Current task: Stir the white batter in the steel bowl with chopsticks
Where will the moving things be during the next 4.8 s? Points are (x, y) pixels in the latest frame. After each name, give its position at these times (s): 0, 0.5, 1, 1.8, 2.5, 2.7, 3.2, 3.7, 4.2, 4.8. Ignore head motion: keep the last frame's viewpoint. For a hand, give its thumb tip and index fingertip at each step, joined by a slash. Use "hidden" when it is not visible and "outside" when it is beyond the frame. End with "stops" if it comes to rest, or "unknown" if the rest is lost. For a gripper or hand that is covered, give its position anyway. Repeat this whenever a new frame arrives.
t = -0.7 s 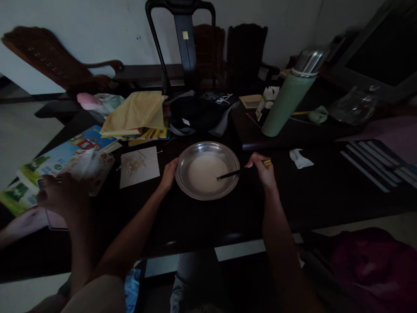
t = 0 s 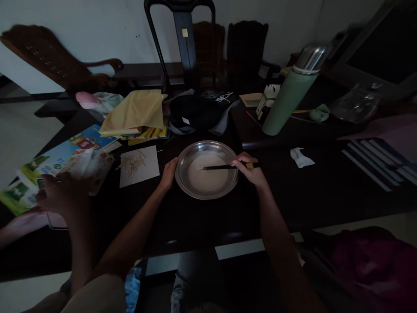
pair of black chopsticks with gold ends: (231, 166) (233, 165) (237, 165) (230, 168) (241, 171) (230, 167) (235, 165) (241, 164) (244, 166) (233, 171)
right hand: (234, 161)/(234, 168) (234, 159)/(234, 167) (240, 157)/(238, 166) (233, 162)/(232, 168) (248, 155)/(245, 168) (233, 161)/(233, 168) (238, 157)/(237, 166) (246, 154)/(243, 165) (250, 153)/(246, 165) (238, 160)/(237, 170)

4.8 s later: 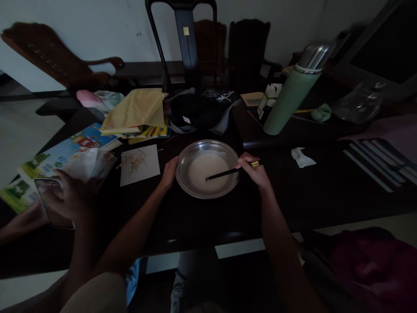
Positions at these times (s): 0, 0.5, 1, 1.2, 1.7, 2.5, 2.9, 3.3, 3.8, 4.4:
pair of black chopsticks with gold ends: (233, 170) (230, 169) (233, 164) (245, 167) (239, 170) (245, 167) (246, 165) (244, 163) (246, 165) (232, 168)
right hand: (239, 159)/(237, 169) (235, 161)/(234, 168) (237, 158)/(236, 166) (251, 152)/(247, 165) (245, 156)/(243, 167) (252, 152)/(248, 165) (254, 151)/(249, 164) (249, 152)/(247, 164) (253, 151)/(249, 163) (239, 158)/(237, 167)

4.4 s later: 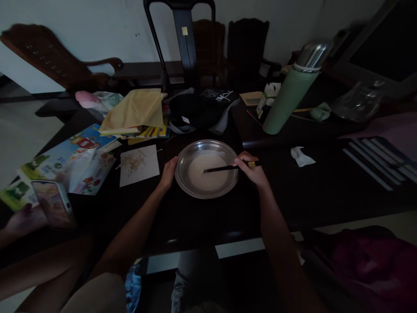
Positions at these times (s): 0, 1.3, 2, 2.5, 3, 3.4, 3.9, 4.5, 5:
pair of black chopsticks with gold ends: (231, 168) (240, 169) (238, 162) (242, 162) (245, 163) (237, 163) (238, 163) (247, 164) (246, 166)
right hand: (238, 158)/(237, 167) (246, 155)/(243, 167) (243, 154)/(241, 163) (248, 152)/(245, 163) (251, 151)/(247, 163) (241, 155)/(239, 164) (241, 155)/(240, 164) (254, 151)/(250, 163) (253, 151)/(249, 164)

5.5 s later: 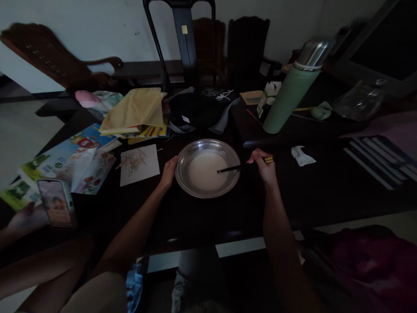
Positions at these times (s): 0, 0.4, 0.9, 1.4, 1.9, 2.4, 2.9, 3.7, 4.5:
pair of black chopsticks with gold ends: (245, 165) (245, 164) (244, 164) (244, 167) (242, 168) (238, 168) (236, 168) (246, 166) (242, 162)
right hand: (252, 151)/(249, 164) (252, 150)/(249, 163) (252, 149)/(249, 163) (251, 151)/(248, 165) (248, 152)/(246, 165) (244, 154)/(242, 166) (241, 156)/(240, 166) (253, 150)/(250, 164) (247, 151)/(246, 162)

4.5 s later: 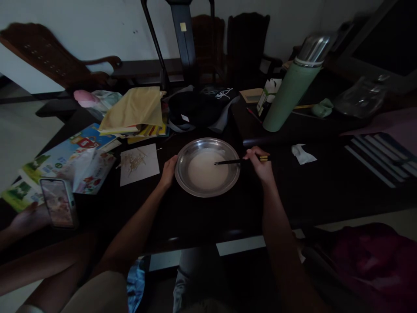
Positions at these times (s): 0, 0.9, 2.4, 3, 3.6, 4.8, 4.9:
pair of black chopsticks with gold ends: (242, 161) (239, 160) (244, 160) (242, 166) (231, 168) (231, 163) (239, 161)
right hand: (247, 150)/(246, 161) (243, 152)/(242, 161) (250, 148)/(248, 160) (249, 150)/(246, 164) (236, 157)/(236, 166) (231, 157)/(234, 163) (243, 151)/(242, 161)

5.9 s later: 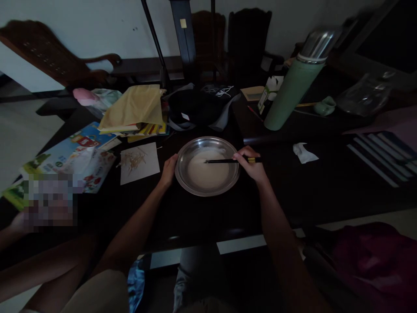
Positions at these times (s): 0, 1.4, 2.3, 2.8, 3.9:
pair of black chopsticks with gold ends: (233, 161) (244, 165) (238, 160) (238, 161) (241, 165)
right hand: (234, 154)/(236, 162) (252, 148)/(248, 162) (241, 151)/(241, 161) (241, 152)/(241, 161) (247, 151)/(244, 163)

